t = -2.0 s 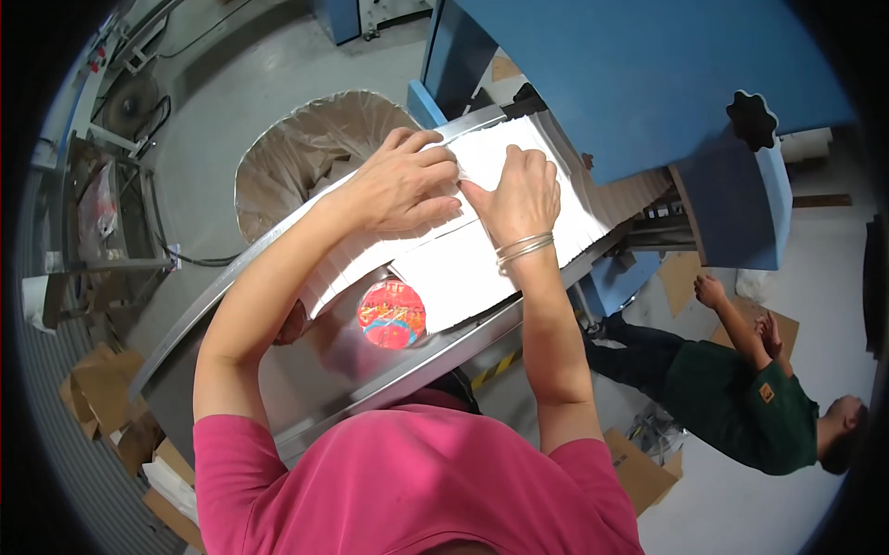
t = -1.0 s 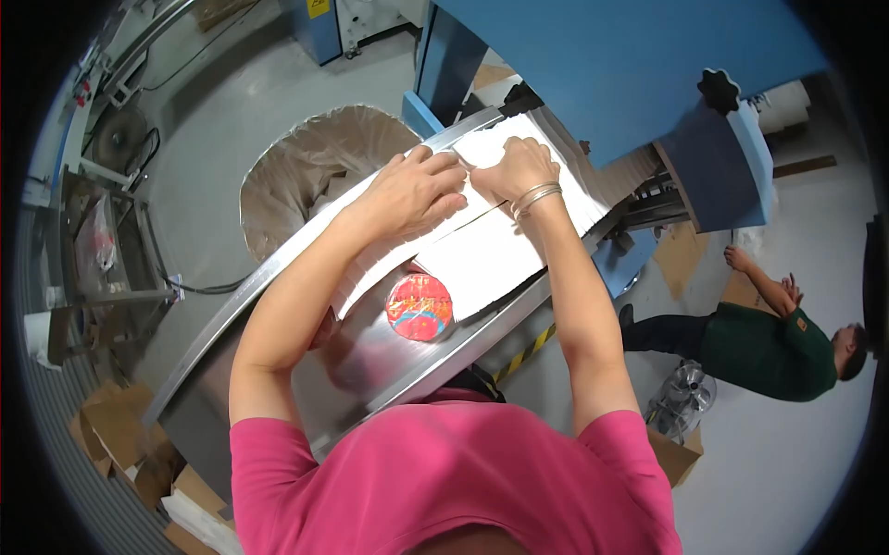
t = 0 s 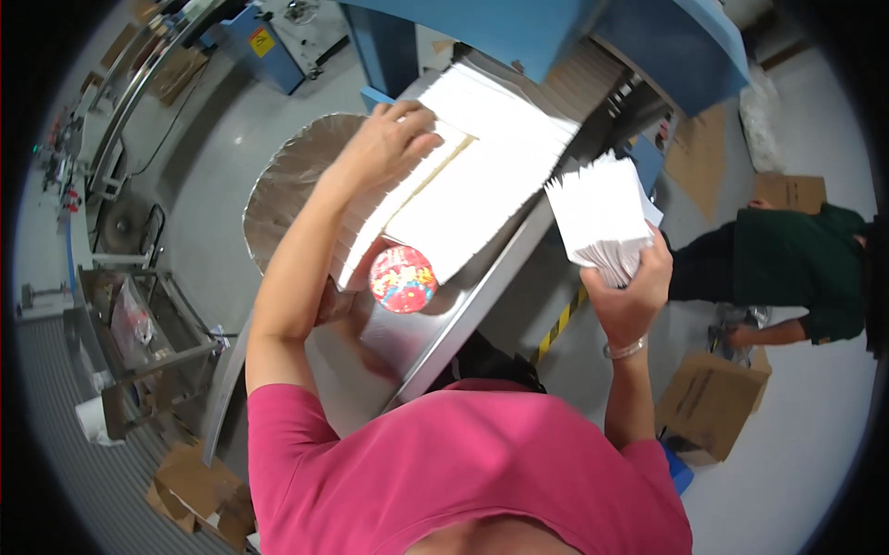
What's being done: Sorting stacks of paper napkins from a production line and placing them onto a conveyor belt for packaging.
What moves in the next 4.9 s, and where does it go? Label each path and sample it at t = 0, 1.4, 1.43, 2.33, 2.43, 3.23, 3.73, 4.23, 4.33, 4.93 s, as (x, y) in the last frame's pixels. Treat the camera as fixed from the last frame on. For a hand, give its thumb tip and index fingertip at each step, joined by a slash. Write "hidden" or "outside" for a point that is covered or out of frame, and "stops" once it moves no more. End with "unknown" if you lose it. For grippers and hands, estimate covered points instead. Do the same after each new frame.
tape-wrapped can with pale lid: (333, 301) (333, 301) (333, 301) (333, 301) (333, 301) (317, 295) (318, 283) stops
left hand: (432, 141)/(430, 127) (280, 440)/(271, 424) (287, 438)/(278, 422) (315, 399)/(297, 381) (325, 368)/(302, 345) (338, 303)/(292, 273) (338, 295)/(284, 258) (273, 347)/(250, 333) (266, 352)/(250, 340) (287, 345)/(282, 336)
right hand: (595, 259)/(635, 240) (359, 333)/(360, 320) (363, 332)/(363, 318) (434, 420)/(435, 414) (415, 412)/(416, 404) (401, 310)/(381, 294) (377, 376)/(369, 371) (368, 366)/(361, 358) (370, 365)/(366, 356) (371, 360)/(375, 350)

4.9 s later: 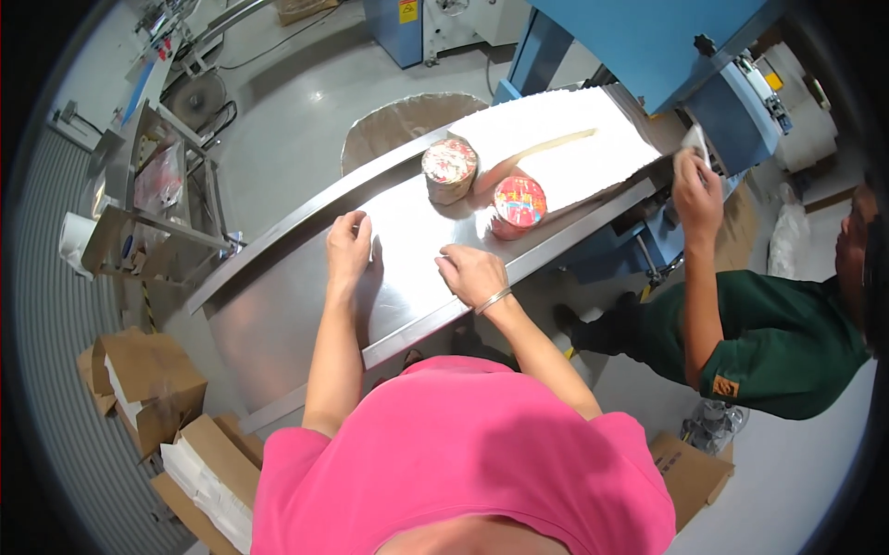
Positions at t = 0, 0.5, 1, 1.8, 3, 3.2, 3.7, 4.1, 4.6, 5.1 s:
tape-wrapped can with pale lid: (450, 168) (450, 168) (450, 168) (450, 168) (447, 162) (453, 166) (438, 276) stops
left hand: (367, 219)/(362, 214) (370, 219)/(368, 214) (367, 221)/(366, 214) (372, 224)/(369, 210) (452, 188)/(424, 139) (457, 198)/(438, 143) (442, 239)/(437, 233) (445, 150)/(456, 165) (461, 139)/(454, 157) (456, 149)/(450, 162)
right hand: (442, 261)/(447, 257) (439, 260)/(443, 253) (435, 264)/(438, 255) (429, 271)/(432, 259) (465, 162)/(454, 144) (480, 161)/(465, 138) (486, 171)/(472, 146) (474, 166)/(470, 146) (568, 141)/(567, 131) (597, 97)/(599, 97)

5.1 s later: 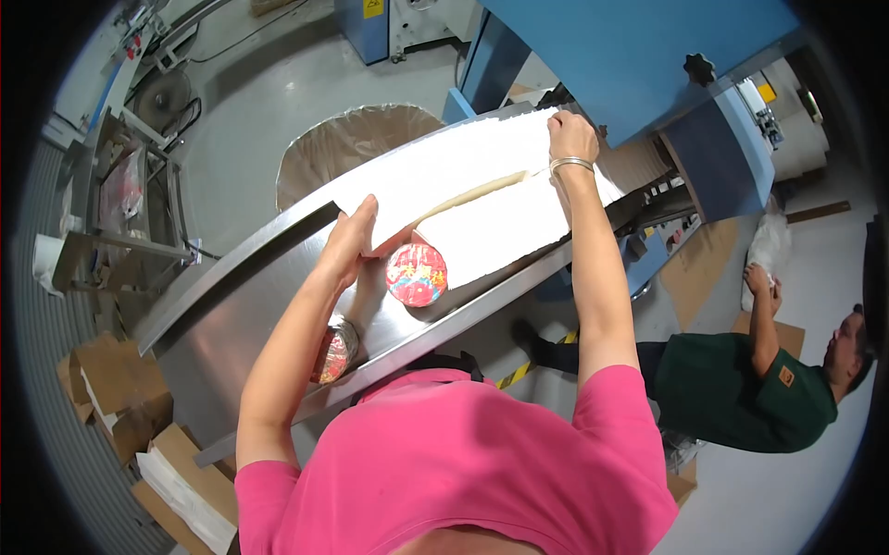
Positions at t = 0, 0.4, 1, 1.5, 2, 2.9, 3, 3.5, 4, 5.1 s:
tape-wrapped can with pale lid: (333, 351) (333, 351) (333, 351) (333, 351) (333, 351) (333, 351) (333, 351) (325, 339) (406, 183) (480, 167)
long row of white napkins: (444, 164) (445, 166) (440, 166) (444, 163) (444, 165) (263, 277) (278, 271) (295, 261) (291, 268) (291, 269)
left hand: (368, 197)/(369, 205) (375, 195)/(361, 211) (373, 195)/(360, 210) (373, 196)/(366, 208) (376, 184)/(386, 202) (212, 292)/(220, 281) (219, 288)/(226, 277) (227, 284)/(234, 276) (221, 292)/(227, 280) (223, 290)/(230, 277)
right hand: (554, 120)/(557, 119) (557, 118)/(559, 119) (554, 122)/(556, 120) (555, 123)/(554, 122) (519, 129)/(552, 133) (312, 231)/(353, 217) (328, 235)/(368, 220) (305, 350)/(341, 311) (387, 200)/(448, 129) (380, 202)/(432, 190)

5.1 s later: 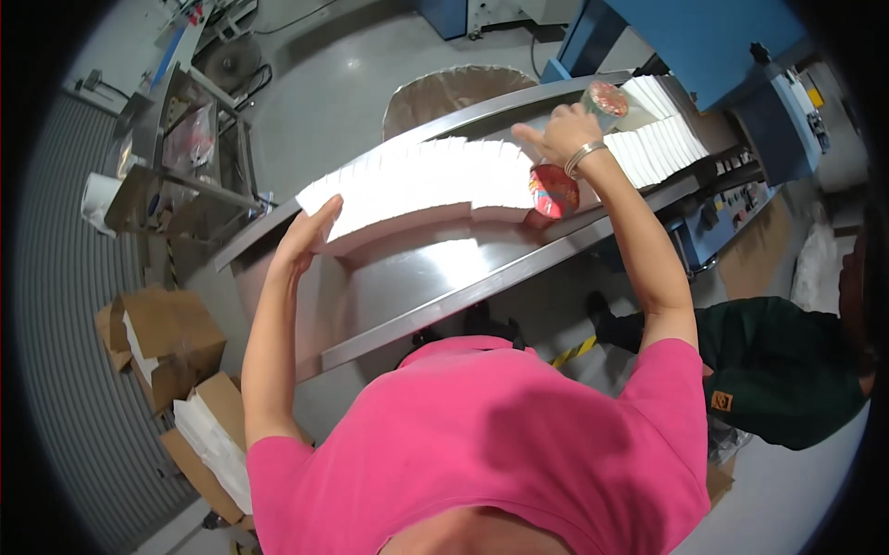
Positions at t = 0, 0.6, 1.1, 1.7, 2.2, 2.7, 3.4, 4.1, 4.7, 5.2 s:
long row of white napkins: (417, 185) (387, 199) (343, 222) (223, 287) (184, 279) (180, 153) (155, 110) (150, 126) (155, 116) (154, 113)
left hand: (337, 199)/(337, 198) (327, 213)/(330, 211) (301, 235)/(304, 224) (205, 335)/(196, 312) (164, 310)/(166, 287) (152, 183)/(162, 162) (138, 132)/(141, 133) (140, 136)/(147, 153) stops
right hand: (517, 128)/(554, 128) (456, 178)/(489, 165) (387, 211)/(397, 199) (277, 298)/(283, 249) (221, 291)/(230, 254) (208, 165)/(227, 131) (170, 91)/(178, 79) (155, 105)/(159, 108) (154, 101)/(160, 103) (152, 96)/(154, 102)

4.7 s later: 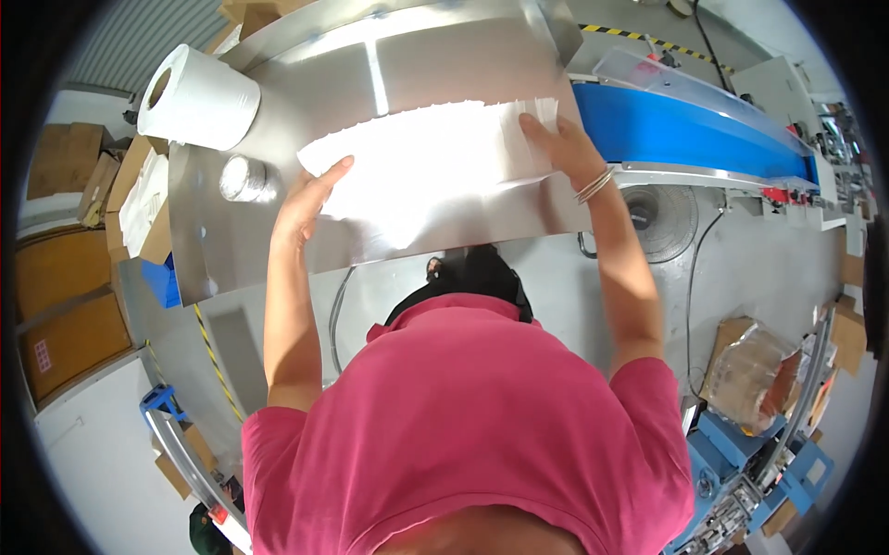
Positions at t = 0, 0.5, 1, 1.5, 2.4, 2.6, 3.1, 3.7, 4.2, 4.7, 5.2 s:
long row of white napkins: (431, 158) (435, 161) (447, 160) (442, 157) (446, 150) (436, 152) (451, 146) (461, 145) (465, 149) (481, 144) (481, 147)
small white napkin stack: hidden (570, 114) (776, 118) (776, 118) (776, 118) (776, 118) (776, 118) hidden hidden hidden hidden
small white napkin stack: hidden hidden hidden (576, 125) (805, 128) (805, 128) (805, 128) (805, 128) (805, 128) hidden hidden
small white napkin stack: hidden hidden hidden hidden (558, 135) (557, 140) (640, 106) (640, 106) (640, 106) (640, 106) hidden
small white napkin stack: hidden hidden hidden hidden hidden hidden (579, 99) (805, 124) stops
small white napkin stack: hidden hidden hidden hidden hidden hidden hidden (562, 126) (598, 105) (722, 123) (722, 123)
left hand: (352, 158)/(340, 153) (346, 167)/(329, 160) (351, 167)/(332, 160) (349, 169)/(332, 161) (363, 162)/(339, 155) (363, 165)/(341, 157) (381, 159)/(354, 148) (399, 158)/(370, 148) (409, 154)/(378, 146) (425, 152)/(389, 146) (424, 148)/(393, 146)
right hand: (522, 122)/(531, 125) (539, 117)/(522, 119) (590, 120)/(567, 127) (551, 137)/(551, 144) (550, 122)/(540, 136) (547, 143)/(548, 154) (547, 128)/(537, 139) (544, 129)/(544, 131) (583, 122)/(563, 129) (570, 115)/(556, 127) (596, 117)/(577, 123)

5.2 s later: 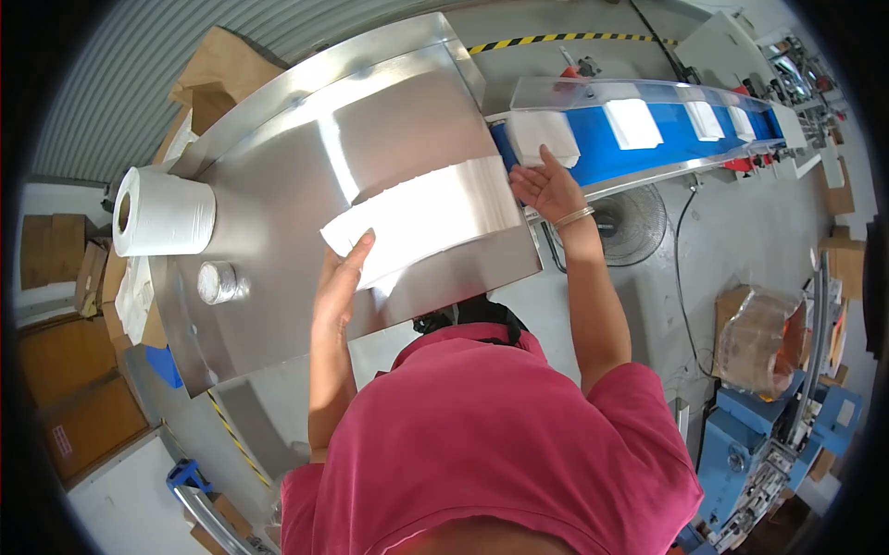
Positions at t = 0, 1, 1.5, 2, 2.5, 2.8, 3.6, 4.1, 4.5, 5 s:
long row of white napkins: (424, 215) (433, 209) (443, 208) (449, 204) (452, 203) (448, 203) (455, 198) (459, 196) stops
small white napkin stack: (542, 139) (761, 127) (761, 127) (761, 127) hidden hidden hidden hidden hidden hidden
small white napkin stack: hidden (506, 165) (744, 112) (744, 112) (744, 112) (744, 112) (744, 112) hidden hidden hidden
small white napkin stack: hidden hidden (542, 146) (688, 118) (688, 118) (688, 118) (688, 118) (688, 118) (688, 118) hidden
small white napkin stack: hidden hidden hidden (523, 164) (546, 139) (706, 110) stops
small white napkin stack: hidden hidden hidden hidden hidden (506, 168) (564, 128) stops
small white napkin stack: hidden hidden hidden hidden hidden hidden (506, 164) (540, 132) stops
small white napkin stack: hidden hidden hidden hidden hidden hidden hidden hidden (510, 164) (563, 127)
left hand: (369, 234)/(346, 229) (393, 221)/(368, 220) (402, 219)/(372, 220) (411, 215)/(371, 226) (411, 210)/(374, 223) unknown
right hand: (529, 154)/(513, 163) (489, 162)/(483, 173) (542, 151)/(528, 159) (499, 155)/(488, 172) (544, 148)/(531, 155) (488, 159)/(488, 168) (495, 156)/(485, 168) (518, 153)/(503, 162) (494, 162)/(491, 168) (489, 160)/(486, 167)

